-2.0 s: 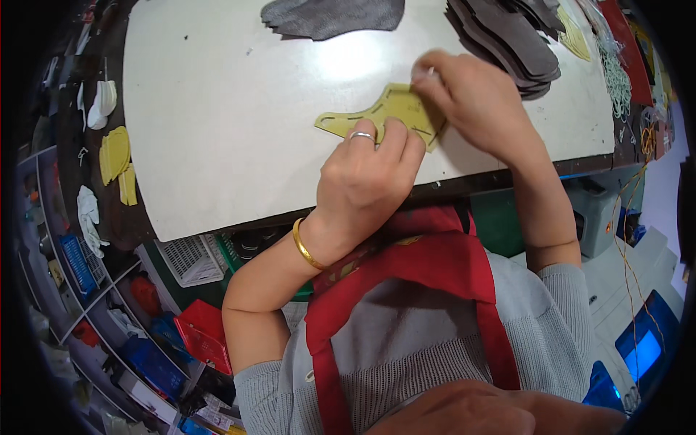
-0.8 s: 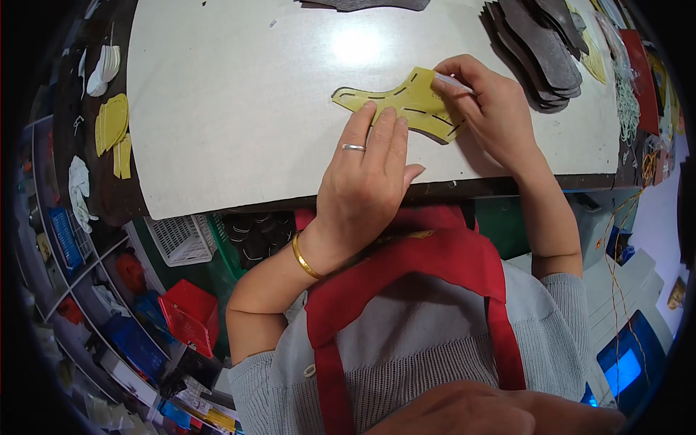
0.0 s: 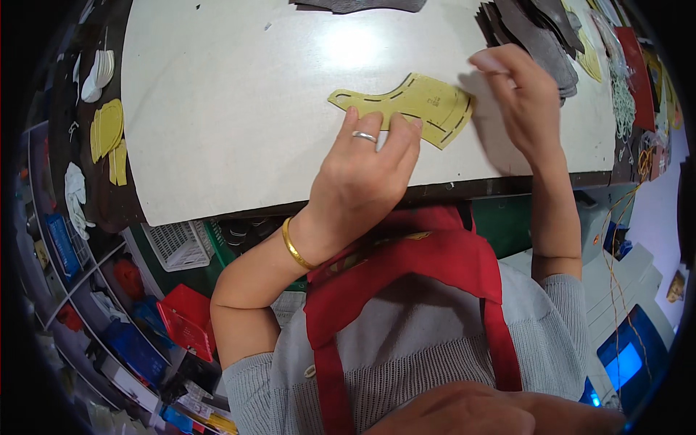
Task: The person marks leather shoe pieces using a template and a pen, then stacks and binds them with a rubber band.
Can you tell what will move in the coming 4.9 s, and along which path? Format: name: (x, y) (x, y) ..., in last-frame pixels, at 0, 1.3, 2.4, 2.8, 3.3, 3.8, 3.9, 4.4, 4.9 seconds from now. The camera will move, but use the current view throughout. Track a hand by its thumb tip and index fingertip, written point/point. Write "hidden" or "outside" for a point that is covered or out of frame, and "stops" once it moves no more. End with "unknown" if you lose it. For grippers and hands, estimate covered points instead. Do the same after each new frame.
yellow shoe pattern template: (411, 105) (408, 104) (420, 100) (411, 104) (411, 100) (345, 107) (410, 103) (414, 101) (413, 95)
thin white marking pen: (489, 64) (506, 115) (492, 78) (457, 79) (488, 57) (398, 71) (445, 54) (543, 100) (468, 53)
left hand: (393, 150)/(410, 121) (403, 146)/(424, 124) (411, 179)/(416, 136) (404, 166)/(398, 123) (406, 150)/(427, 120) (420, 157)/(421, 131) (416, 156)/(423, 125) (413, 152)/(427, 124) (415, 141)/(424, 119)
right hand: (474, 70)/(475, 60) (468, 101)/(479, 109) (465, 78)/(459, 71) (441, 77)/(441, 70) (467, 66)/(477, 52) (354, 95)/(369, 85) (409, 64)/(421, 53) (496, 88)/(494, 99) (464, 55)/(463, 49)

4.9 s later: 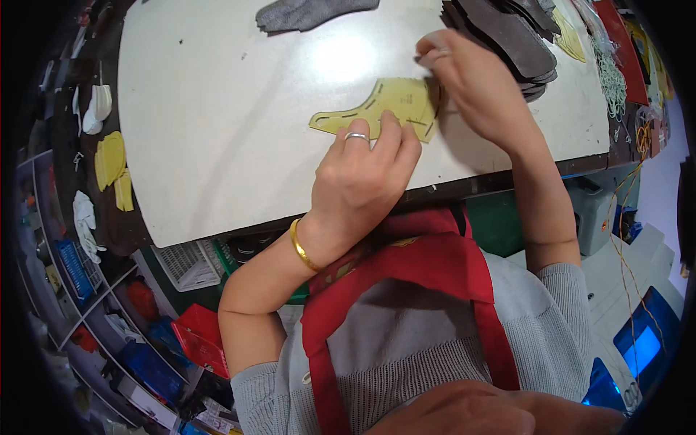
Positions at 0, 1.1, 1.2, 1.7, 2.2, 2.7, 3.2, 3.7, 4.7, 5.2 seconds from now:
yellow shoe pattern template: (385, 105) (390, 117) (392, 117) (387, 113) (387, 114) (362, 121) (390, 111) (388, 112) (383, 109) (462, 85)
thin white marking pen: (433, 55) (439, 79) (442, 77) (446, 62) (444, 83) (364, 80) (452, 49) (498, 86) (405, 99) (537, 72)
dark leather shoe piece: hidden hidden hidden hidden hidden hidden hidden hidden (423, 140) (390, 118)
left hand: (391, 150)/(398, 128) (396, 193)/(375, 142) (396, 193)/(376, 142) (374, 159)/(373, 130) (373, 156)/(387, 131) (391, 169)/(399, 139) (394, 168)/(406, 131) (393, 160)/(407, 135) (383, 146)/(395, 128) (381, 174)/(382, 149)
right hand: (428, 59)/(429, 52) (417, 91)/(416, 83) (419, 90)/(417, 82) (424, 83)/(425, 76) (435, 93)/(433, 81) (329, 101)/(338, 102) (406, 66)/(413, 64) (451, 89)/(459, 90) (417, 94)/(422, 87) (515, 61)/(504, 51)

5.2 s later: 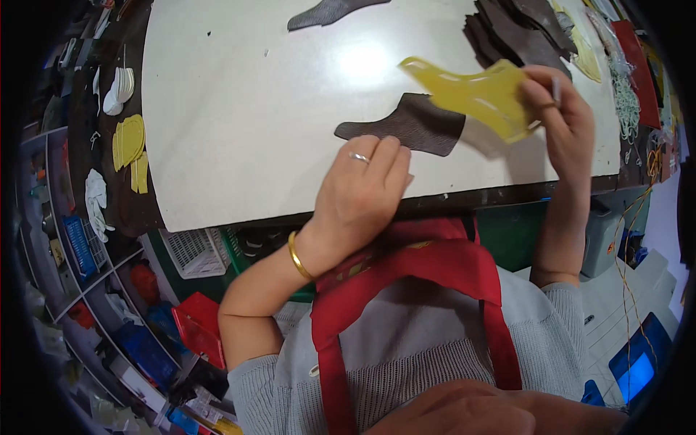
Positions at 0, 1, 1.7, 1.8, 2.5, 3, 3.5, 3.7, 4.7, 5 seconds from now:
yellow shoe pattern template: (484, 98) (416, 125) (359, 129) (354, 129) (412, 124) (415, 119) (507, 70) (551, 68) (410, 117) (409, 120)
thin white marking pen: (556, 91) (474, 99) (403, 93) (398, 97) (489, 140) (487, 168) (574, 86) (620, 104) (454, 82) (467, 100)
dark leather shoe piece: (413, 124) hidden hidden hidden hidden hidden (522, 122) hidden hidden hidden
dark leather shoe piece: (335, 9) (335, 9) (335, 9) (335, 9) (335, 9) (335, 9) (335, 9) (408, 57) (419, 146) hidden
left hand: (400, 177)/(403, 153) (393, 168)/(401, 140) (416, 176)/(416, 145) (417, 176)/(417, 145) (410, 171)/(416, 144) (410, 167)/(415, 145) (399, 88)/(393, 79) (390, 109)/(390, 81) (402, 172)/(397, 135) (386, 157)/(401, 132)
right hand: (536, 80)/(527, 69) (454, 102)/(460, 95) (360, 114)/(375, 117) (359, 119)/(375, 117) (447, 134)/(465, 128) (446, 155)/(462, 154) (535, 74)/(533, 67) (585, 76)/(576, 67) (442, 87)/(443, 77) (449, 99)/(454, 94)

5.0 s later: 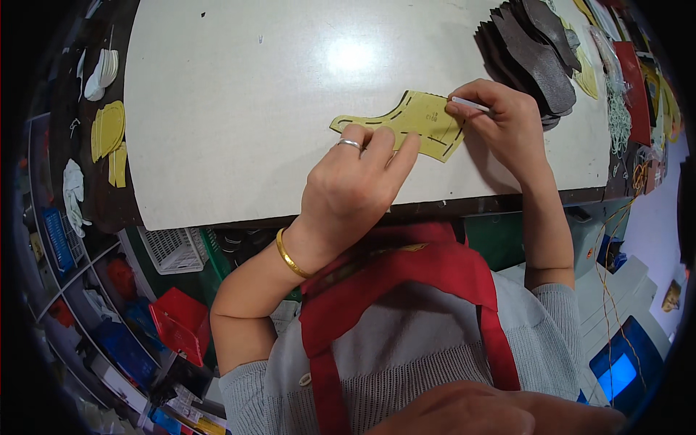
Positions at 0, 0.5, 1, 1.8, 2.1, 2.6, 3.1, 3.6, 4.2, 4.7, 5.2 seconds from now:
yellow shoe pattern template: (409, 121) (411, 119) (352, 123) (406, 120) (397, 120) (410, 119) (477, 74) (588, 132) stops
thin white marking pen: (471, 104) (495, 78) (400, 95) (512, 134) (458, 142) (475, 174) hidden hidden (497, 96) (478, 111) (580, 108)
stack of dark leather pieces: (529, 65) (529, 65) (529, 65) (529, 65) (529, 65) (529, 65) (529, 65) (534, 88) (464, 123) (468, 139) (563, 92)
stack of dark leather pieces: (552, 30) (552, 30) (552, 30) (552, 30) (552, 30) (552, 30) (552, 30) (552, 30) (557, 35) (529, 72) (500, 82)
left hand: (384, 159)/(402, 134) (401, 169)/(413, 137) (409, 181)/(413, 149) (403, 172)/(410, 144) (406, 169)/(408, 149) (404, 166)/(407, 147) (405, 136)/(415, 131) (517, 68)/(527, 50) (541, 19)/outside (504, 76)/(498, 33) (486, 93)/(479, 37)
right hand: (453, 103)/(457, 97) (470, 81)/(474, 76) (351, 116)/(372, 104) (471, 127)/(480, 128) (428, 129)/(446, 128) (453, 139)/(463, 138) (515, 81)/(512, 76) (601, 108)/(592, 111) (494, 154)/(495, 101) (495, 164)/(495, 123) (564, 137)/(577, 110)

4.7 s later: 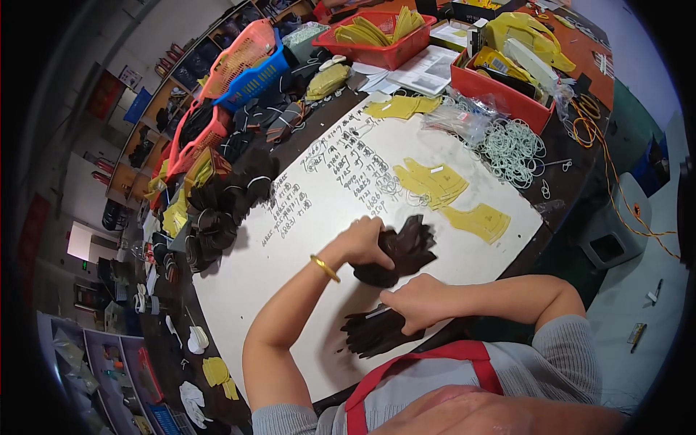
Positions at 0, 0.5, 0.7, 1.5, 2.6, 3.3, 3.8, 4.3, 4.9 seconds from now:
thin white marking pen: (377, 312) (441, 233) (437, 210) (359, 297) (393, 237) hidden hidden hidden (384, 264)
stack of dark leather pieces: (381, 331) (416, 246) (415, 211) (371, 306) (386, 288) (396, 303) (389, 283) (369, 274) (350, 271)
stack of dark leather pieces: (397, 250) (378, 285) (340, 261) (372, 315) (386, 295) (394, 311) (389, 291) (365, 279) (351, 273)
left hand: (389, 267)/(377, 231) (382, 292)/(366, 251) (351, 275)/(321, 245) (352, 302)/(346, 266) (395, 332)/(347, 263) (395, 320)/(367, 273) (413, 319)/(350, 271) (391, 308)/(325, 262) (365, 276)/(339, 254)
right hand: (409, 329)/(397, 305) (438, 274)/(443, 235) (429, 245)/(446, 213) (378, 297)/(371, 278) (381, 242)/(371, 239) (385, 259)/(378, 268) (409, 243)/(389, 238) (396, 219)/(382, 204) (380, 256)/(380, 243)

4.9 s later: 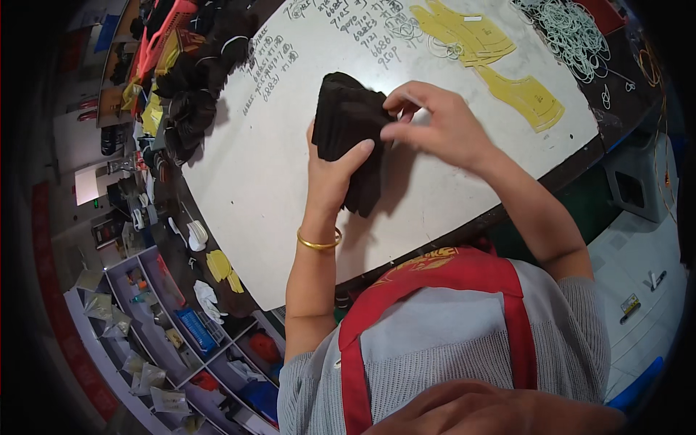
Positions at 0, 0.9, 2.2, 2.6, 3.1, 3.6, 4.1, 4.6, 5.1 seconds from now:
thin white marking pen: (396, 130) hidden (407, 48) stops
stack of dark leather pieces: (350, 136) (391, 159) (349, 185) (338, 194) (326, 174) (340, 176) (355, 176) (354, 172) (346, 186)
stack of dark leather pieces: (350, 141) (386, 155) (351, 179) (339, 188) (332, 167) (346, 169) (362, 171) (362, 167) (354, 180)
rubber band: hidden hidden hidden (405, 20) (377, 142) (415, 174) (414, 157) (406, 148) (418, 165)
left hand: (370, 143)/(337, 113) (386, 143)/(402, 121) (341, 230)/(364, 177) (326, 246)/(351, 174) (296, 224)/(331, 150) (308, 225)/(351, 148) (295, 212)/(372, 146) (336, 169)/(376, 137) (334, 170)/(373, 137)
right hand: (391, 119)/(392, 100) (403, 140)/(400, 107) (412, 39)/(413, 31) (395, 4)/(395, 12) (399, 140)/(387, 140) (410, 146)/(403, 149) (397, 130)/(392, 131) (389, 132)/(386, 114) (418, 148)/(403, 143)

